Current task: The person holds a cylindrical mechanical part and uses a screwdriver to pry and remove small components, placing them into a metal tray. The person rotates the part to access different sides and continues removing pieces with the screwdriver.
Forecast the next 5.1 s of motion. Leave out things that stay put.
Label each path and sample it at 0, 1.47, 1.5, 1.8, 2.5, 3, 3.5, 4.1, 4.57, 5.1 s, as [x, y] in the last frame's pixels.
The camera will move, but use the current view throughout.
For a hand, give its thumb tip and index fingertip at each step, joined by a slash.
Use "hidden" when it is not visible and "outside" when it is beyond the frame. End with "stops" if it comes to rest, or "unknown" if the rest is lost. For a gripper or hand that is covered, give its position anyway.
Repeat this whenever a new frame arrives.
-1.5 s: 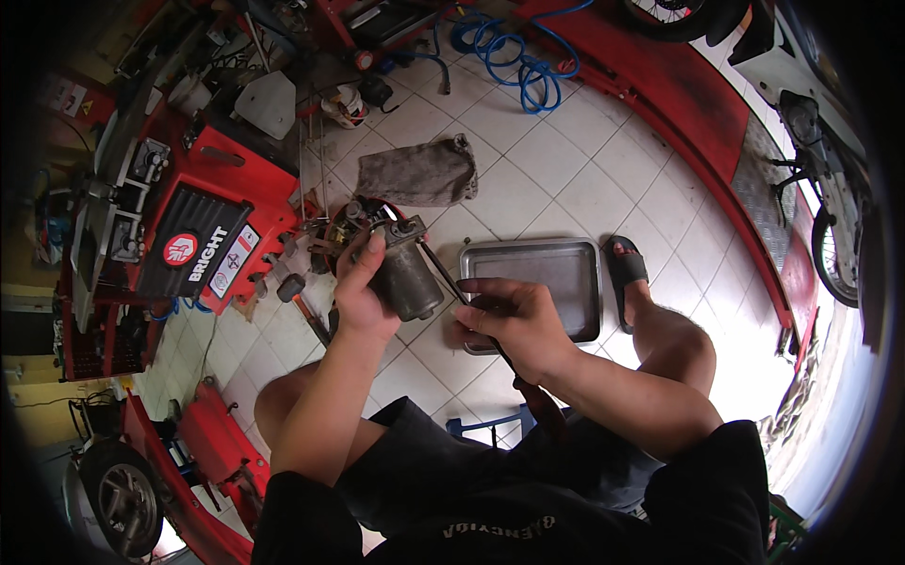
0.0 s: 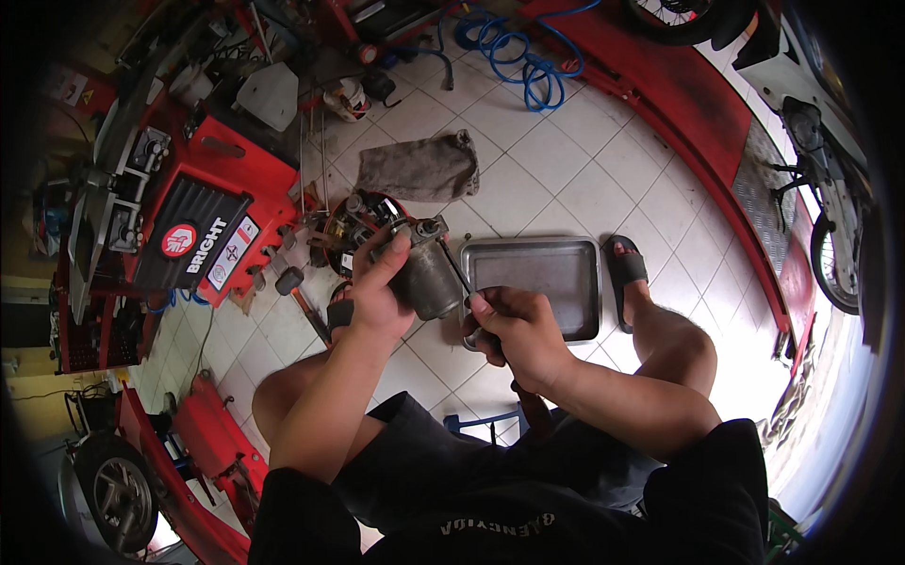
cylindrical metal starter motor: [424, 273] [323, 249] [324, 250] [300, 264] [344, 280] [369, 277] [370, 263] [446, 273] [456, 283] [459, 282]
long screwdriver with dark red handle: [493, 336] [585, 224] [590, 220] [528, 288] [507, 319] [525, 308] [577, 197] [530, 224] [521, 233] [510, 237]
left hand: [399, 238]/[418, 224] [276, 225]/[313, 206] [276, 225]/[314, 206] [271, 232]/[307, 211] [294, 247]/[337, 225] [319, 244]/[350, 236] [318, 230]/[347, 223] [399, 235]/[424, 230] [421, 244]/[436, 236] [426, 250]/[437, 241]
right hand: [473, 299]/[465, 309] [556, 216]/[563, 235] [560, 213]/[566, 232] [528, 290]/[538, 296] [501, 326]/[505, 326] [510, 313]/[516, 315] [535, 206]/[537, 202] [467, 257]/[473, 244] [466, 265]/[471, 254] [465, 270]/[478, 254]

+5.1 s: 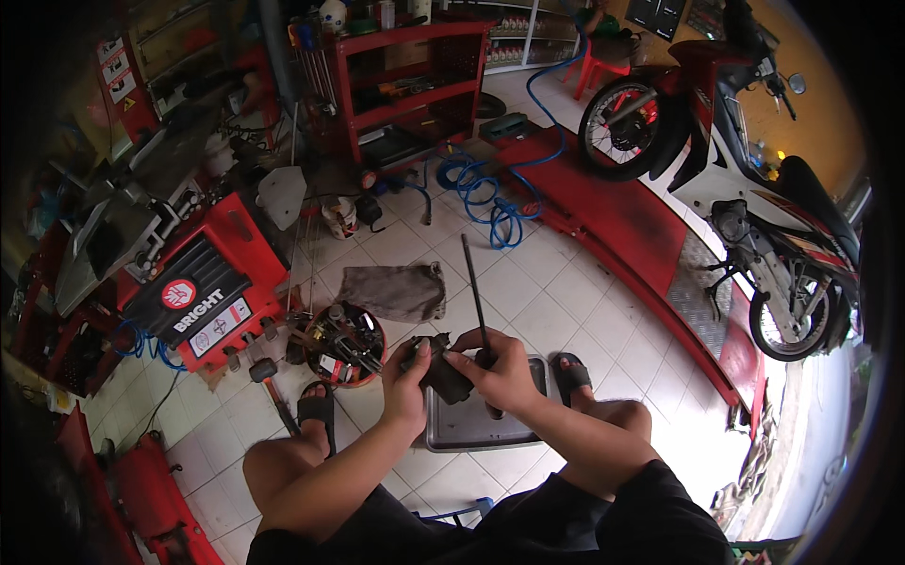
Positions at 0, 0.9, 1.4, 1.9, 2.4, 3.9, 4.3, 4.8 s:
long screwdriver with dark red handle: [484, 336] [479, 338] [472, 344] [471, 342] [472, 345] [474, 341] [472, 344] [466, 345]

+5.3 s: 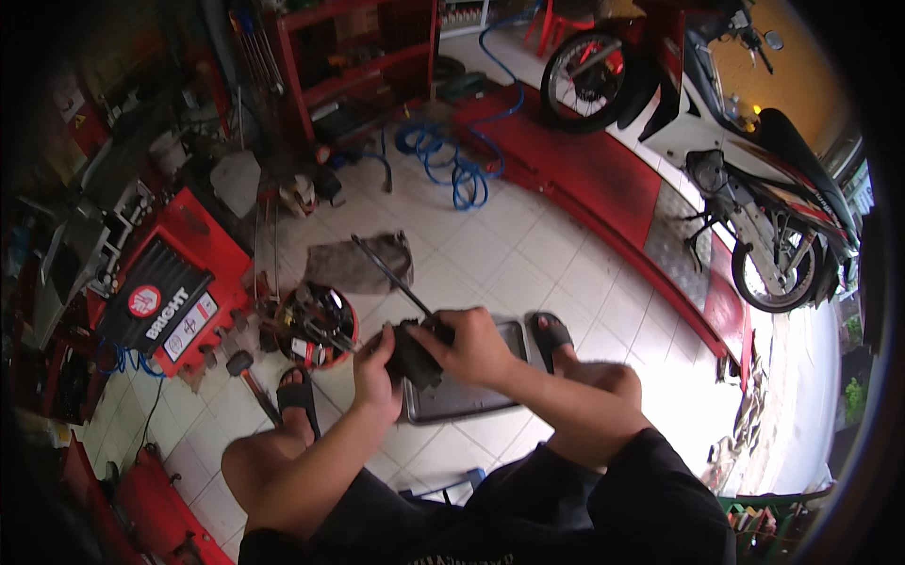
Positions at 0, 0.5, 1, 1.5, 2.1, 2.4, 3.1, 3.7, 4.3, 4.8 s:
cylindrical metal starter motor: [413, 357] [414, 356] [401, 349] [335, 323] [336, 324] [336, 323] [335, 322] [338, 318] [338, 314] [343, 320]
long screwdriver with dark red handle: [428, 316] [434, 312] [432, 304] [426, 362] [425, 364] [424, 363] [421, 362] [422, 362] [409, 364] [410, 367]
left hand: [383, 325]/[399, 326] [383, 322]/[403, 325] [369, 317]/[387, 316] [302, 293]/[322, 288] [302, 293]/[325, 287] [300, 294]/[324, 286] [297, 293]/[322, 284] [299, 289]/[317, 283] [307, 287]/[320, 278] [316, 288]/[326, 284]
right hand: [413, 334]/[432, 332] [415, 335]/[432, 330] [430, 312]/[433, 324] [430, 371]/[440, 382] [430, 375]/[439, 382] [429, 375]/[437, 382] [426, 374]/[434, 382] [424, 380]/[436, 385] [416, 383]/[415, 366] [410, 373]/[412, 363]

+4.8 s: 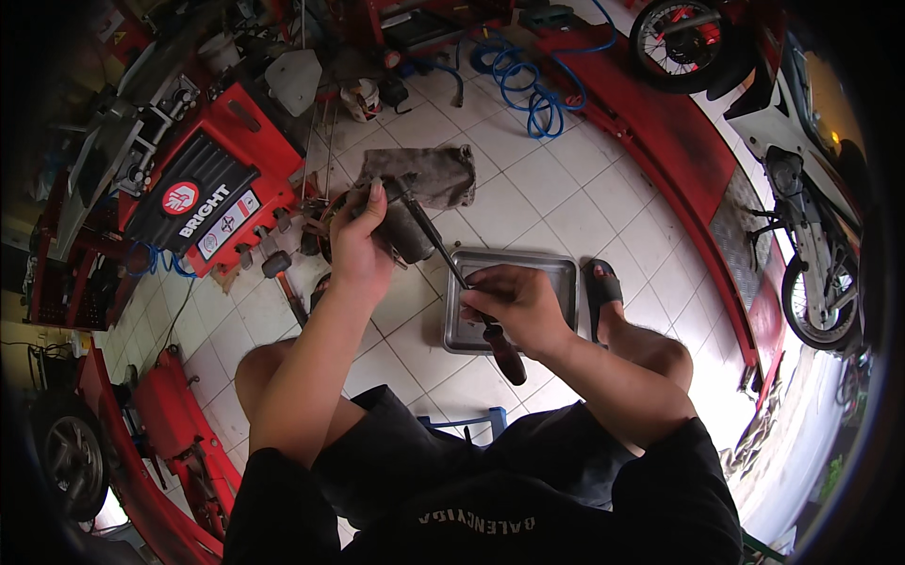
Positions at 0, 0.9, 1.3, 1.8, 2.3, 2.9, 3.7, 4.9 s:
cylindrical metal starter motor: [400, 225] [408, 232] [414, 234] [421, 238] [423, 240] [423, 241] [432, 247] [434, 250]
long screwdriver with dark red handle: [465, 288] [476, 288] [469, 300] [480, 302] [466, 307] [477, 307] [493, 302] [484, 291]
left hand: [375, 184]/[387, 182] [384, 190]/[397, 189] [392, 193]/[402, 192] [405, 199]/[414, 195] [408, 200]/[418, 195] [408, 200]/[417, 194] [419, 203]/[425, 202] [450, 231]/[439, 202]
right hand: [465, 295]/[467, 285] [472, 289]/[475, 271] [470, 294]/[468, 274] [468, 293]/[473, 276] [462, 307]/[464, 290] [467, 299]/[467, 289] [481, 289]/[468, 287] [486, 256]/[481, 301]

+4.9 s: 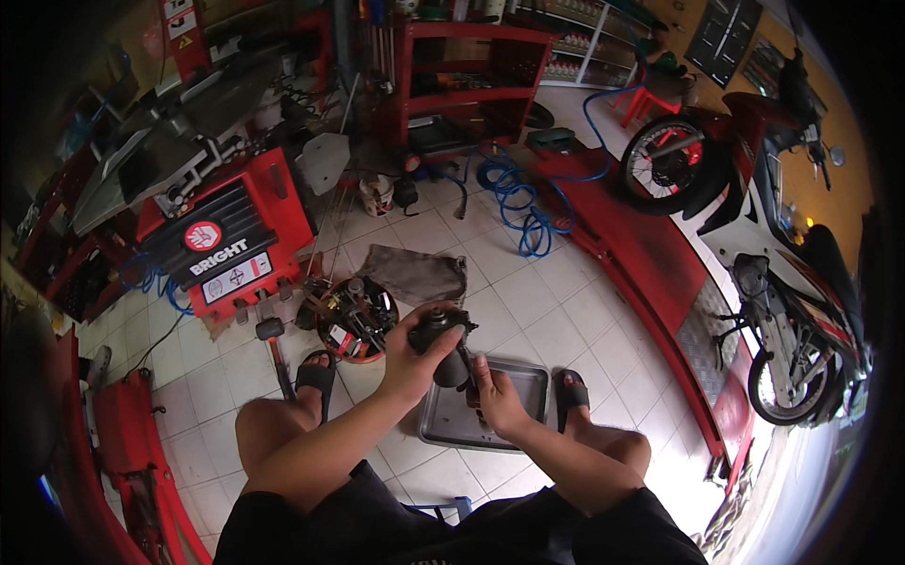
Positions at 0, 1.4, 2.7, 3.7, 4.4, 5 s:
cylindrical metal starter motor: [443, 346] [420, 330] [428, 335] [389, 319] [389, 331] [411, 318]
long screwdriver with dark red handle: [474, 386] [476, 370] [478, 374] [529, 343] [456, 416] [481, 391]
left hand: [458, 333]/[451, 309] [404, 287]/[415, 292] [414, 303]/[423, 297] [366, 281]/[387, 285] [368, 289]/[381, 293] [374, 280]/[403, 283]
right hand: [480, 356]/[469, 394] [475, 372]/[476, 367] [482, 376]/[475, 378] [527, 323]/[510, 339] [448, 425]/[454, 421] [463, 401]/[470, 398]

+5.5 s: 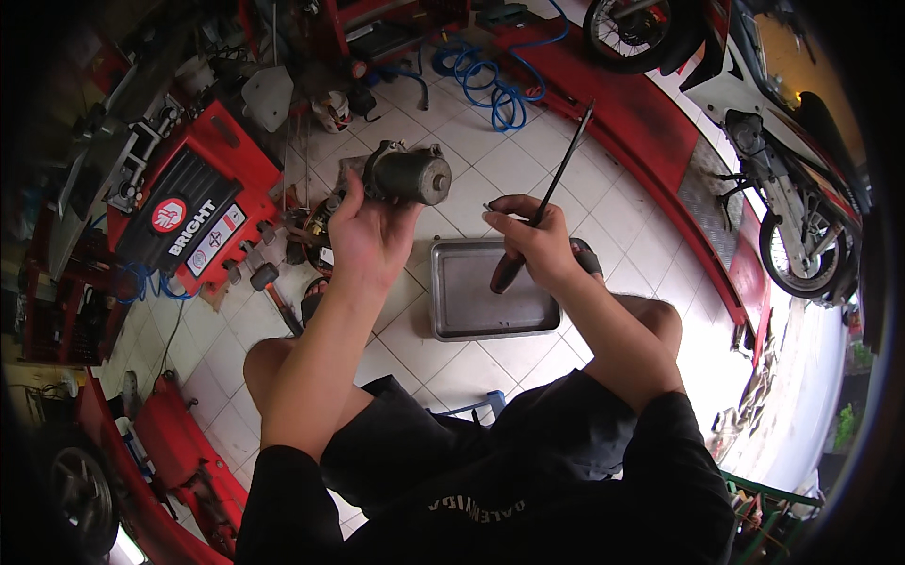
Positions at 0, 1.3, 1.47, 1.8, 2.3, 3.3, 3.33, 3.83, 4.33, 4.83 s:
cylindrical metal starter motor: [406, 175] [419, 190] [418, 197] [398, 219] [419, 249] [438, 253] [436, 255] [449, 256] [453, 261] [453, 263]
long screwdriver with dark red handle: [542, 208] [513, 220] [515, 234] [531, 197] [498, 199] [513, 215] [509, 217] [513, 211] [507, 215] [481, 225]
small metal screw: [488, 208] [458, 225] [454, 228] [462, 206] hidden hidden hidden hidden hidden hidden
left hand: [349, 170]/[394, 154] [436, 206]/[396, 143] [423, 183]/[404, 143] [376, 176]/[401, 187] [408, 204]/[429, 208] [414, 207]/[425, 207] [413, 208]/[424, 208] [429, 207]/[433, 216] [435, 214]/[435, 214] [438, 217]/[438, 219]
right hand: [490, 217]/[491, 211] [470, 210]/[461, 215] [463, 231]/[455, 233] [468, 222]/[469, 219] [460, 220]/[467, 200] [462, 248]/[462, 243] [461, 248]/[461, 243] [462, 241]/[466, 238] [464, 247]/[474, 244] [469, 239]/[475, 236]

